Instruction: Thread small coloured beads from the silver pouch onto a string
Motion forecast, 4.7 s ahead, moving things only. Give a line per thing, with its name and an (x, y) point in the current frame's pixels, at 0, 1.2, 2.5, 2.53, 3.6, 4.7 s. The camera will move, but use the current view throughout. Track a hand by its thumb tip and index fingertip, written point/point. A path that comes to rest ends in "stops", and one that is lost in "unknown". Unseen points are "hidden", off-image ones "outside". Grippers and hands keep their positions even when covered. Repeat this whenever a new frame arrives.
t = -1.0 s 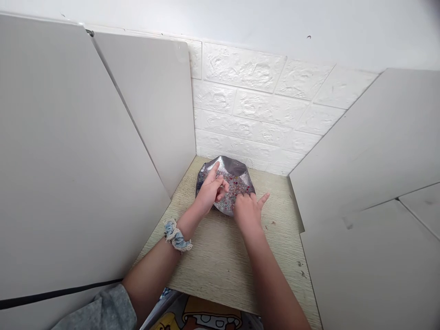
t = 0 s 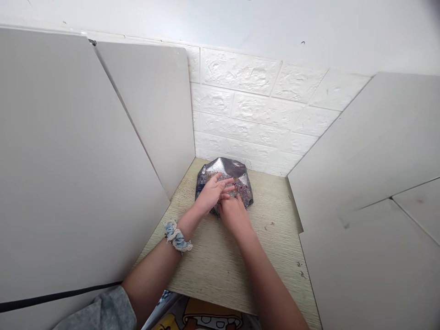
left hand: (228, 182)/(224, 173) (225, 180)/(231, 180) (226, 183)/(232, 183) (226, 183)/(232, 182) (226, 183)/(232, 182) (226, 178)/(224, 189)
right hand: (222, 203)/(219, 201) (228, 199)/(229, 191) (226, 198)/(223, 193) (226, 197)/(223, 194) (233, 200)/(228, 202) (234, 186)/(235, 181)

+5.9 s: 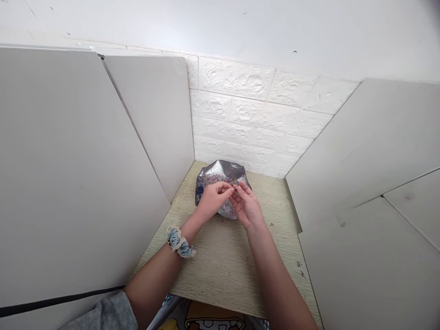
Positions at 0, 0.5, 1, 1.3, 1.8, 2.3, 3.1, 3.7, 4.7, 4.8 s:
left hand: (233, 190)/(234, 191) (232, 191)/(232, 193) (231, 191)/(230, 195) (232, 191)/(230, 195) (234, 190)/(233, 196) (235, 189)/(235, 199) (231, 192)/(233, 200) (233, 189)/(236, 188) (228, 183)/(229, 187) (224, 182)/(225, 186)

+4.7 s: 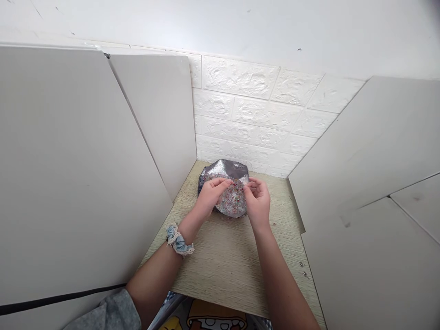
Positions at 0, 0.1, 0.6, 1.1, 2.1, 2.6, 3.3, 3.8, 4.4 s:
thin beading string: (237, 183) (232, 183) (225, 182) (231, 185) (231, 185) (231, 185) (231, 186) (231, 186) (235, 188)
left hand: (231, 182)/(232, 186) (227, 181)/(228, 185) (224, 182)/(223, 187) (230, 184)/(230, 189) (231, 184)/(231, 189) (232, 185)/(233, 190) (233, 187)/(233, 192) (231, 186)/(232, 191) (235, 188)/(236, 193)
right hand: (245, 187)/(247, 180) (244, 189)/(244, 181) (239, 202)/(235, 207) (235, 202)/(234, 206) (236, 205)/(232, 208) (236, 203)/(231, 203) (231, 203)/(230, 205) (232, 203)/(230, 205) (239, 189)/(236, 190)

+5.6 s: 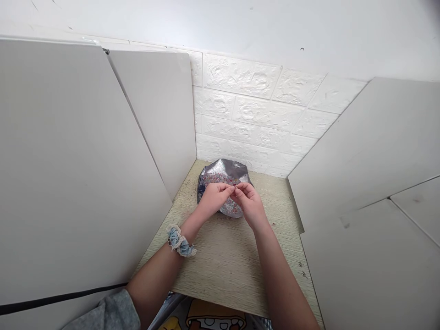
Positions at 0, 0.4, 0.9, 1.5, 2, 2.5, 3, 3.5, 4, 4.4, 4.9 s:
thin beading string: (234, 188) (234, 188) (234, 187) (234, 187) (227, 182) (227, 181) (226, 182) (231, 186) (234, 187) stops
left hand: (236, 188)/(237, 194) (235, 188)/(236, 195) (234, 186)/(233, 197) (236, 187)/(234, 195) (227, 180)/(227, 187) (226, 180)/(227, 186) (226, 182)/(227, 187) (230, 187)/(232, 192) (236, 187)/(234, 196) stops
right hand: (236, 189)/(238, 189) (235, 190)/(236, 190) (234, 191)/(234, 189) (235, 190)/(233, 192) (236, 193)/(233, 200) (233, 202)/(228, 207) (233, 202)/(227, 203) (238, 187)/(235, 189) (239, 187)/(238, 187) stops

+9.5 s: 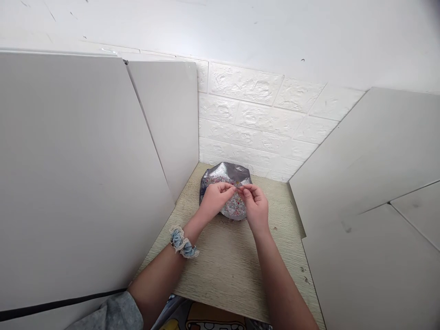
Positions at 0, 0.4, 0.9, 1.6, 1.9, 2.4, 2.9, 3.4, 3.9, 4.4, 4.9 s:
right hand: (245, 190)/(245, 187) (244, 192)/(240, 189) (244, 193)/(239, 189) (245, 193)/(240, 189) (245, 193)/(240, 189) (244, 193)/(239, 190) (244, 193)/(239, 190) (241, 194)/(235, 191) stops

